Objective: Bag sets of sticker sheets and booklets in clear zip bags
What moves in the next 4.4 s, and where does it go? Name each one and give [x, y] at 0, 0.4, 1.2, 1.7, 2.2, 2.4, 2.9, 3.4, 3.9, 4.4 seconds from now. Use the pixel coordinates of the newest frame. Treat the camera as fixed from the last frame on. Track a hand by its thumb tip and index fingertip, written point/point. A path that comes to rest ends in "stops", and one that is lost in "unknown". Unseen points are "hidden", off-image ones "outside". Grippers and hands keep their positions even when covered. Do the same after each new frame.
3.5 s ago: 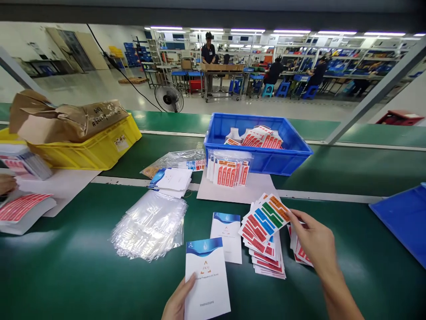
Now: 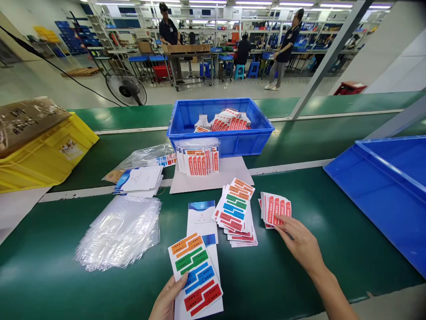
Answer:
white and blue booklet: [212, 268] [211, 268] [162, 291] [158, 293] [177, 254] hidden hidden hidden [185, 272] hidden
multicolored sticker sheet: [195, 275] [195, 276] [162, 290] [158, 293] hidden hidden hidden hidden hidden [218, 265]
red label sticker sheet: [277, 211] [279, 212] [151, 294] [149, 295] [162, 281] [161, 293] [161, 293] [161, 293] [174, 280] [188, 273]
clear zip bag: hidden hidden hidden [125, 230] [131, 238] [159, 245] [165, 243] [144, 270] [19, 315] [143, 279]
left hand: [196, 274]/[188, 263] [193, 273]/[186, 266] [160, 297]/[167, 284] [144, 235]/[148, 237] [142, 256]/[143, 265] [167, 267]/[166, 277] [155, 273]/[157, 285] [155, 288]/[156, 300] outside [169, 275]/[172, 284]
right hand: [278, 228]/[276, 226] [289, 224]/[285, 220] [170, 288]/[164, 270] [173, 290]/[163, 297] [178, 269]/[173, 261] [170, 269]/[171, 273] [172, 273]/[179, 289] [180, 267]/[181, 277] [197, 274]/[186, 260] [201, 264]/[200, 271]

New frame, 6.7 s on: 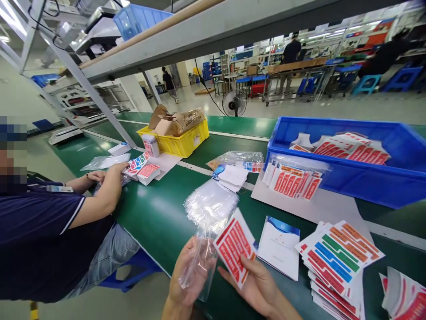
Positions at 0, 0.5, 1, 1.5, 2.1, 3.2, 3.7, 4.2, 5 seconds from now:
multicolored sticker sheet: [277, 290] [279, 285] [282, 280] [283, 289] [277, 285] hidden hidden [261, 267] hidden
red label sticker sheet: [235, 248] [256, 254] [256, 262] [258, 279] [254, 284] [248, 266] [251, 274] [255, 282] [259, 306]
clear zip bag: [201, 262] [160, 226] [208, 242] [209, 255] [213, 255] [237, 253] [244, 262] [253, 274] [259, 303]
left hand: [195, 249]/[201, 244] [127, 242]/[127, 249] [216, 251]/[218, 258] [232, 260]/[232, 267] [236, 266]/[239, 272] [244, 266]/[243, 276] unknown
right hand: [243, 256]/[231, 251] [255, 259]/[250, 248] [260, 263]/[256, 254] [262, 277]/[256, 274] [262, 281]/[255, 273] [253, 259]/[248, 252] unknown

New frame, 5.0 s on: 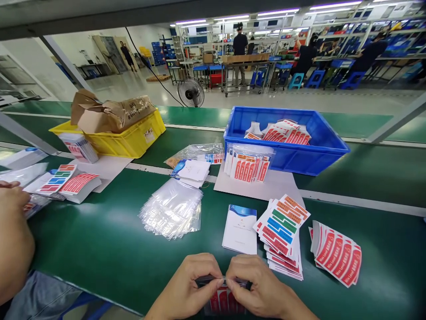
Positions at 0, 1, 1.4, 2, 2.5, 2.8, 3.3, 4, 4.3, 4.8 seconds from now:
red label sticker sheet: [225, 300] [247, 168] stops
clear zip bag: [225, 296] [248, 164] stops
white and blue booklet: [240, 229] [240, 229] [215, 234] [218, 241] [222, 243] [235, 254] [233, 252] [195, 261] [191, 276] [197, 270]
multicolored sticker sheet: [283, 225] [283, 225] [279, 220] [278, 225] [237, 278] [222, 251] [221, 246] [194, 262] [190, 277] [197, 269]
red label sticker sheet: [337, 254] [337, 254] [337, 254] [337, 254] [337, 254] [337, 254] [338, 250] [191, 265] [189, 278] [197, 269]
left hand: [223, 280]/[221, 293] [211, 227]/[215, 224] [213, 232]/[214, 225] [217, 235]/[219, 230] [216, 228]/[229, 237] [223, 244]/[225, 238] [224, 244]/[221, 231] [194, 270]/[200, 271] [193, 252]/[191, 251] [182, 215]/[185, 218]
right hand: [231, 283]/[236, 295] [231, 249]/[222, 235] [273, 215]/[286, 195] [288, 214]/[294, 218] [249, 233]/[257, 240] [273, 228]/[279, 211] [340, 273]/[337, 250] [214, 270]/[211, 245] [197, 275]/[189, 271] [205, 270]/[195, 269]

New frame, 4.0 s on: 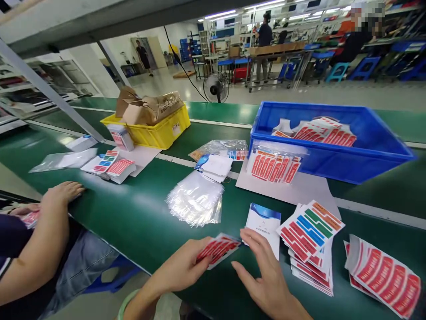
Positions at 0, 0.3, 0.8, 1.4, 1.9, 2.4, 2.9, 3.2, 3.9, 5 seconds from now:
white and blue booklet: [220, 250] [213, 262] [220, 258] [230, 243] [230, 243] [230, 243] [285, 250] [274, 268] hidden hidden
multicolored sticker sheet: [220, 250] [213, 263] [220, 258] hidden hidden hidden hidden hidden hidden hidden
red label sticker sheet: [218, 252] [213, 264] [220, 258] [229, 266] [229, 266] [229, 266] [266, 265] [265, 293] [262, 292] [223, 258]
clear zip bag: hidden hidden [201, 197] [224, 231] [228, 227] [202, 253] [211, 250] [214, 253] [215, 257] [226, 257]
left hand: [220, 257]/[225, 260] [218, 241]/[215, 240] [206, 205]/[209, 209] [230, 250]/[224, 260] [226, 257]/[227, 267] [223, 268]/[224, 276] [214, 253]/[213, 265] [235, 261]/[236, 271] [241, 270]/[243, 275] [219, 249]/[219, 267]
right hand: [239, 262]/[237, 238] [220, 263]/[212, 257] [228, 260]/[218, 257] [236, 251]/[230, 255] [233, 259]/[230, 271] [235, 257]/[234, 269] [281, 277]/[274, 261] [274, 289]/[264, 274] [274, 285]/[261, 273] [269, 283]/[272, 249]

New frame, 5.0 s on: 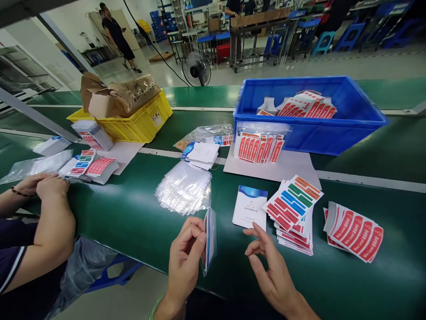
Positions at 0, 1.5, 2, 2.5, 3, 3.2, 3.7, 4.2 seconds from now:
red label sticker sheet: [208, 241] [224, 242] [219, 239] [218, 237] [254, 154] [257, 148] stops
clear zip bag: [209, 240] [224, 242] [218, 237] [217, 236] [254, 150] [258, 144] stops
left hand: [203, 233]/[204, 250] [215, 244]/[219, 248] [205, 239]/[208, 244] [215, 239]/[218, 242] [209, 202]/[207, 191] [215, 205]/[214, 198] [225, 215]/[226, 213] [224, 210]/[227, 211]
right hand: [253, 255]/[254, 225] [236, 243]/[228, 244] [235, 236]/[229, 238] [224, 239]/[219, 241] [257, 142]/[255, 131] [254, 154]/[246, 139] [244, 197]/[250, 188] [241, 227]/[237, 212]

